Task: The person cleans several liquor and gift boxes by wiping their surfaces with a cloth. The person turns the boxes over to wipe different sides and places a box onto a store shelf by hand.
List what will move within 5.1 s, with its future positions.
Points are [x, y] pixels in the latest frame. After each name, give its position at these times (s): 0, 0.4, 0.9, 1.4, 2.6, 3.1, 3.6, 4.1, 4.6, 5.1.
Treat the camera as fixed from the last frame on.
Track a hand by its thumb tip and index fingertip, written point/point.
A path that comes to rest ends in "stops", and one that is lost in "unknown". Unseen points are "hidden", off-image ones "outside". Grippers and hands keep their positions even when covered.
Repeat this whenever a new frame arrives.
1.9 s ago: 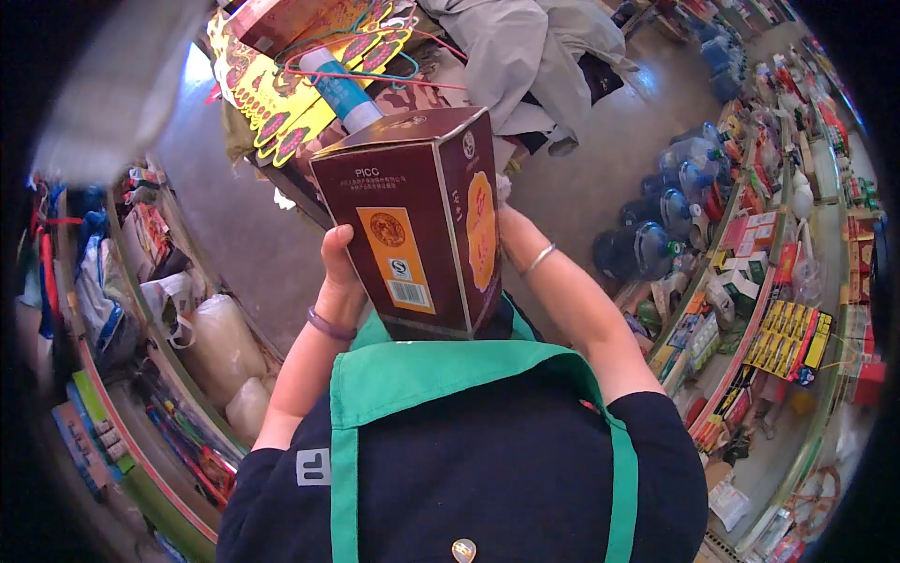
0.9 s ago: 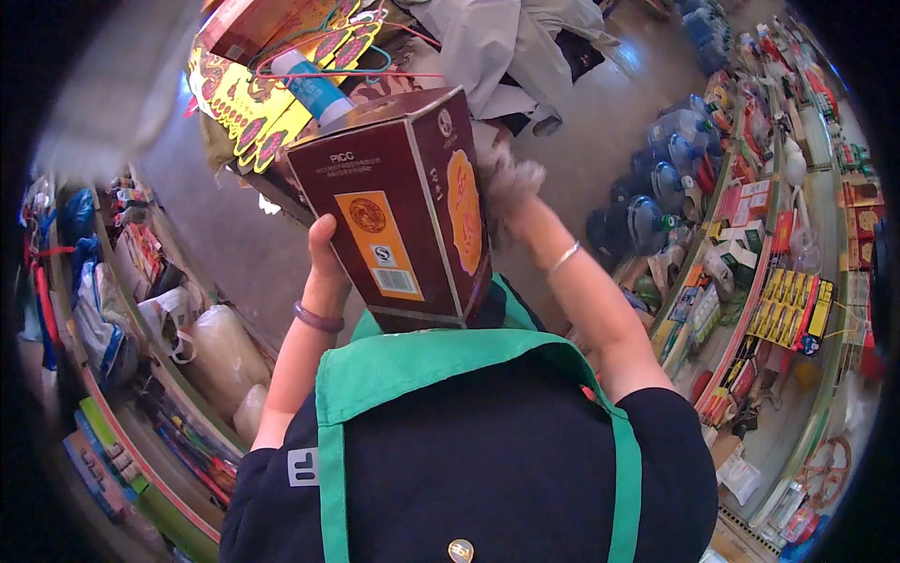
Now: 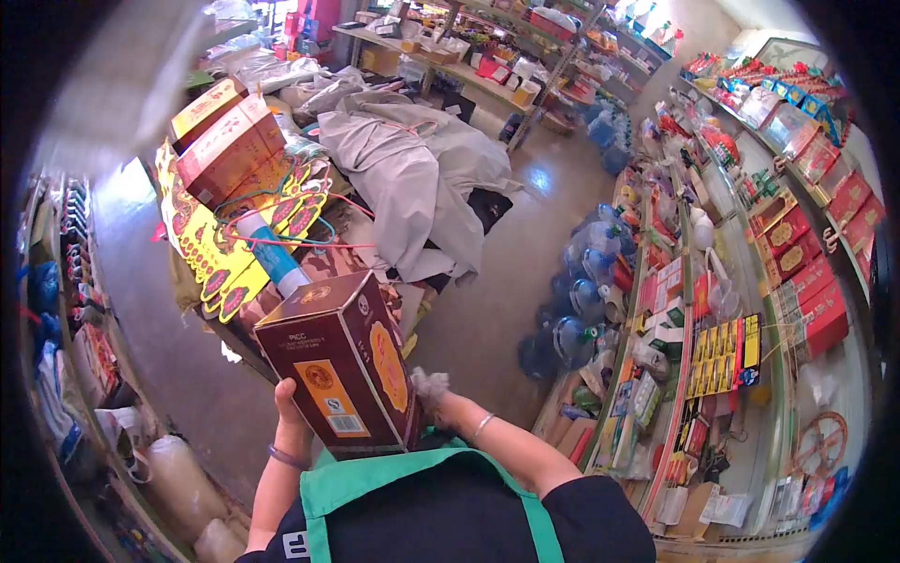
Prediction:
maroon liquor box with orange label: [342, 366] [356, 364] [337, 362] [330, 368] [326, 384] [338, 371] [332, 370] [342, 368] stops
grey-brown cleaning cloth: hidden [427, 281] [426, 373] [368, 363] [304, 329] [315, 352] [332, 340] [316, 337] [319, 384] [321, 386]
left hand: [286, 381]/[314, 349] [301, 377]/[328, 344] [282, 375]/[309, 342] [294, 370]/[280, 322] [298, 386]/[291, 328] [306, 375]/[303, 333] [302, 377]/[300, 323] [307, 369]/[304, 322] [299, 363]/[297, 329] [287, 348]/[316, 343]

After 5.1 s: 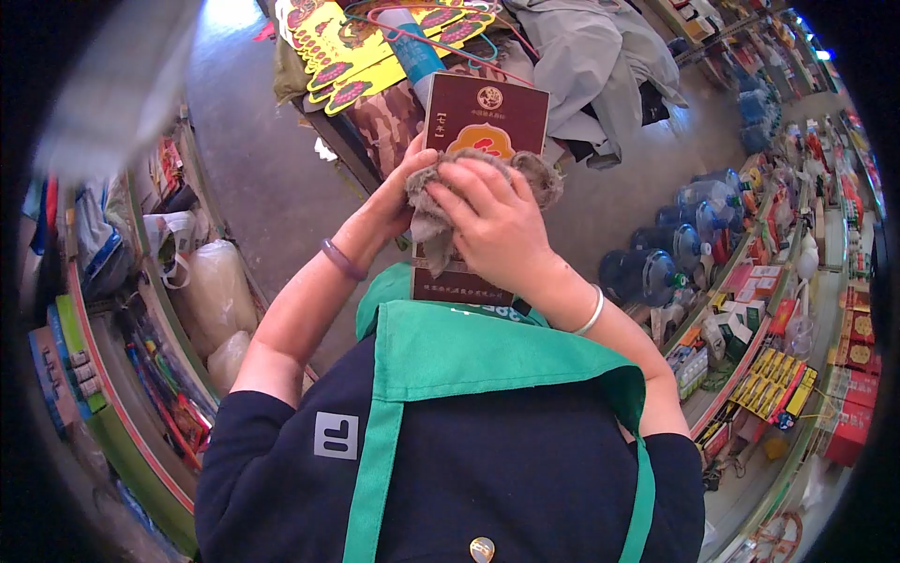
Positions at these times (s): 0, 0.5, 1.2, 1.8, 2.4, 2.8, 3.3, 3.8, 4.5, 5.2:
maroon liquor box with orange label: [478, 186] [471, 183] [439, 182] [471, 200] [493, 201] [500, 209] [519, 203] [526, 193] [525, 203] [500, 198]
grey-brown cleaning cloth: [461, 197] [481, 249] [543, 255] hidden hidden hidden [438, 166] [422, 184] [421, 255] [422, 184]
left hand: [422, 143]/[458, 151] [428, 158]/[442, 136] [387, 157]/[421, 143] [403, 164]/[457, 159] [442, 154]/[490, 151] [436, 147]/[450, 140] [456, 220]/[456, 167] [433, 228]/[453, 177] [416, 265]/[429, 236] [436, 225]/[441, 169]
right hand: [461, 221]/[436, 186] [481, 307]/[456, 298] [562, 265]/[552, 255] [524, 138]/[494, 143] [562, 142]/[581, 92] [570, 158]/[563, 108] [587, 163]/[555, 114] [583, 158]/[552, 112] [608, 165]/[575, 139] [562, 142]/[526, 105]

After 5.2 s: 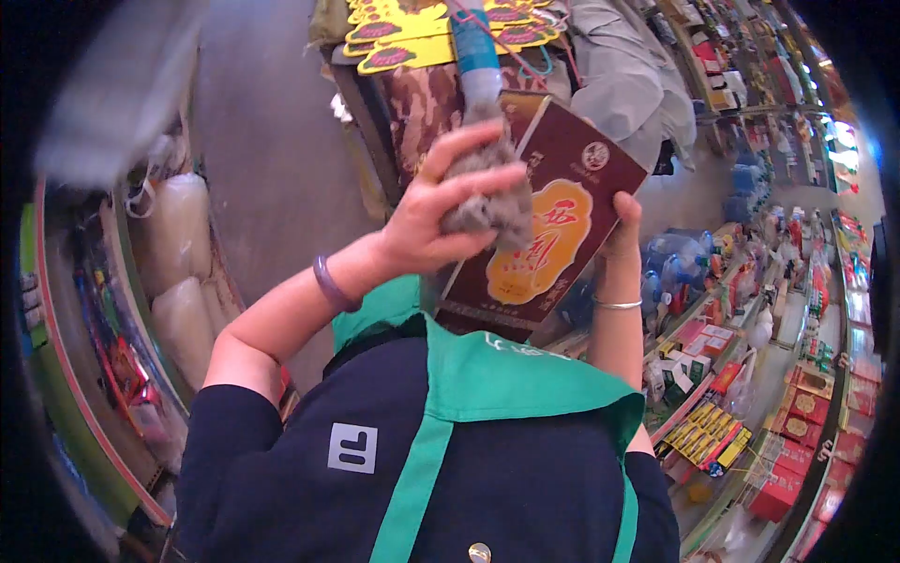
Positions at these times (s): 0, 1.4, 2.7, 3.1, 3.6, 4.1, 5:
maroon liquor box with orange label: [541, 222] [543, 255] [549, 233] [589, 228] [663, 220] [686, 236] outside
grey-brown cleaning cloth: [489, 190] [616, 152] [442, 230] [457, 221] [474, 242] [491, 266] outside
left hand: [485, 234]/[522, 184] [579, 131]/[602, 158] [447, 212]/[464, 205] [467, 196]/[498, 201] [531, 191]/[570, 203] [495, 206]/[535, 216] outside
right hand: [626, 194]/[590, 141] [625, 247]/[634, 135] [648, 234]/[647, 155] [692, 272]/[708, 195] [763, 310]/[794, 239] [767, 349]/[813, 306] outside

